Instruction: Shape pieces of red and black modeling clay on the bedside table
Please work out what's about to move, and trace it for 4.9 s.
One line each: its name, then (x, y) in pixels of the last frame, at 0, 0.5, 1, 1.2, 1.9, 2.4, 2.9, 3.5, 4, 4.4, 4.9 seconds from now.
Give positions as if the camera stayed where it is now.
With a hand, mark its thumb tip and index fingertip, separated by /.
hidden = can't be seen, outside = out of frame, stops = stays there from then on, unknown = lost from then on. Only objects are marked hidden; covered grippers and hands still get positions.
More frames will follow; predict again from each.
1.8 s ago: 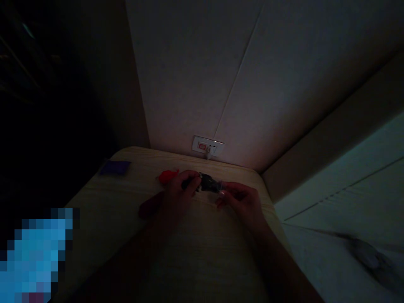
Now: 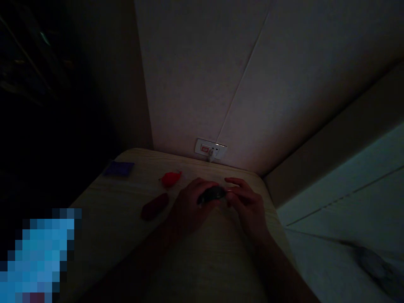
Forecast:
black modeling clay: (212, 194) (213, 193) (208, 195) (211, 195) (207, 197) (211, 189) (207, 189) (210, 189) (206, 187) (212, 187) (209, 185)
clear plastic wrapper: (226, 194) (223, 191) (223, 195) (221, 196) (212, 198) (217, 193) (212, 194) (214, 191) (210, 191) (217, 190) (214, 187)
left hand: (218, 199)/(218, 186) (215, 197)/(218, 182) (216, 195)/(219, 191) (209, 184)/(210, 198) (202, 179)/(206, 192) (202, 182)/(204, 187) (198, 181)/(201, 186) (202, 183)/(206, 185) (195, 177)/(197, 180) (206, 184)/(206, 185) (203, 179)/(200, 180)
right hand: (225, 195)/(223, 191) (228, 195)/(226, 193) (229, 193)/(223, 195) (226, 194)/(222, 205) (210, 206)/(208, 201) (220, 198)/(217, 202) (214, 198)/(214, 205) (215, 195)/(213, 199) (213, 194)/(211, 195) (220, 192)/(217, 197) (218, 192)/(216, 193)

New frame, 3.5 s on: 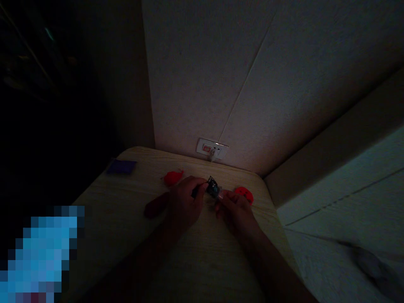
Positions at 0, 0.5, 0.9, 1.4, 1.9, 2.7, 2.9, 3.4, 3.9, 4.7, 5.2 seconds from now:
black modeling clay: (212, 189) (208, 187) (215, 187) (212, 185) (211, 194) (211, 193) (207, 189) (213, 186) (216, 192) (218, 187) (222, 191)
left hand: (205, 183)/(208, 185) (198, 177)/(199, 180) (209, 184)/(209, 185) (206, 179)/(202, 179) (212, 184)/(209, 187) (209, 184)/(204, 187) (203, 180)/(202, 185) (207, 182)/(205, 185) (216, 192)/(202, 195) (212, 187)/(206, 189) (215, 193)/(211, 196)
right hand: (218, 195)/(216, 199) (215, 194)/(213, 194) (223, 192)/(219, 196) (221, 192)/(219, 193) (216, 199)/(216, 198) (218, 196)/(215, 195) (216, 195)/(215, 197) (221, 192)/(217, 188) (227, 193)/(221, 199) (226, 190)/(222, 193) (228, 189)/(225, 193)

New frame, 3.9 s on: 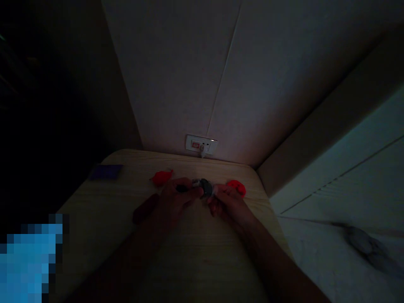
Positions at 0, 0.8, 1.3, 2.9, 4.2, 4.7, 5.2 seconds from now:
left hand: (204, 188)/(192, 192) (201, 183)/(196, 186) (205, 189)/(201, 193) unknown
right hand: (215, 188)/(211, 195) (214, 186)/(213, 188) (218, 184)/(216, 188) (213, 189)/(212, 186) (215, 189)/(213, 183) (215, 190)/(215, 197) (215, 186)/(213, 193)

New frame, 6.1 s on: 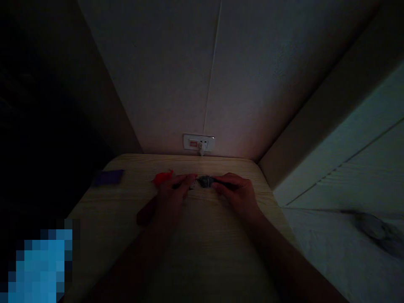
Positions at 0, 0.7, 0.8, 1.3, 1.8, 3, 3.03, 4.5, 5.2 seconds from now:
black modeling clay: (206, 181) (207, 183) (207, 185) (202, 184) (200, 187) (203, 185) (202, 184) (206, 184) (207, 181)
left hand: (195, 175)/(194, 176) (201, 178)/(201, 185) (201, 180)/(200, 185) (193, 175)/(199, 177) (196, 175)/(190, 186) (194, 188)/(189, 192) (194, 189)/(189, 192) (201, 182)/(193, 185) (196, 180)/(193, 181)
right hand: (212, 185)/(212, 180) (211, 190)/(209, 181) (209, 192)/(209, 184) (209, 192)/(207, 186) (203, 196)/(203, 188) (208, 186)/(211, 190) (208, 187)/(209, 190) (213, 182)/(212, 188) (212, 181)/(214, 190)

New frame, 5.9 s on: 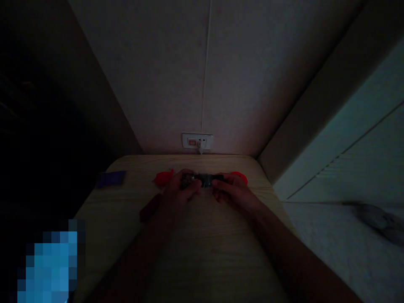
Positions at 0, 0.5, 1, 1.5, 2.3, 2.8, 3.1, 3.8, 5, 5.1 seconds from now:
black modeling clay: (208, 180) (209, 177) (207, 184) (209, 177) (205, 180) (210, 189) (210, 181) (213, 179) (211, 185) (211, 188)
clear plastic wrapper: (199, 181) (192, 178) (199, 185) (193, 177) (193, 180) (200, 189) (195, 182) (189, 178) (192, 184) (194, 187)
left hand: (202, 181)/(195, 177) (190, 172)/(190, 179) (194, 175)/(200, 175) (187, 172)/(189, 170) (193, 175)/(192, 179) (203, 185)/(195, 189) (200, 176)/(190, 184) (204, 180)/(194, 185) (200, 187)/(189, 190) (198, 191)/(189, 193)
right hand: (212, 181)/(212, 184) (214, 177)/(215, 182) (212, 181)/(212, 185) (214, 176)/(215, 182) (210, 178)/(210, 187) (213, 179)/(213, 194) (213, 175)/(212, 188) (209, 183)/(209, 177) (208, 192)/(208, 184) (210, 194)/(209, 185)

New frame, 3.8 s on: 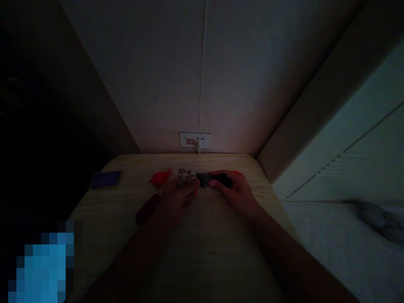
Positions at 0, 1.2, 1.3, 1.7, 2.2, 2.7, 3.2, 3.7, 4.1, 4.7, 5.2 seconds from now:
black modeling clay: (211, 179) (210, 186) (210, 188) (212, 182) (209, 183) (209, 184) (209, 180) (221, 179) (201, 194) (200, 193) (195, 192)
clear plastic wrapper: (187, 178) (190, 184) (192, 187) (191, 182) (191, 183) (195, 187) (185, 179) (183, 167) (199, 182) (207, 177) (207, 179)
left hand: (202, 180)/(192, 185) (198, 187)/(187, 191) (196, 192)/(187, 193) (203, 187)/(194, 187) (188, 171)/(191, 173) (195, 172)/(195, 179) (177, 169)/(181, 172) (177, 171)/(183, 171) (193, 179)/(202, 179) (193, 178)/(201, 188) (194, 175)/(199, 189)
right hand: (208, 183)/(207, 177) (206, 192)/(206, 184) (209, 194)/(207, 185) (214, 180)/(208, 180) (205, 184)/(207, 182) (214, 180)/(217, 184) (209, 179)/(214, 181) (223, 171)/(220, 179) (198, 200)/(198, 194) (201, 194)/(203, 174) (213, 180)/(216, 179)

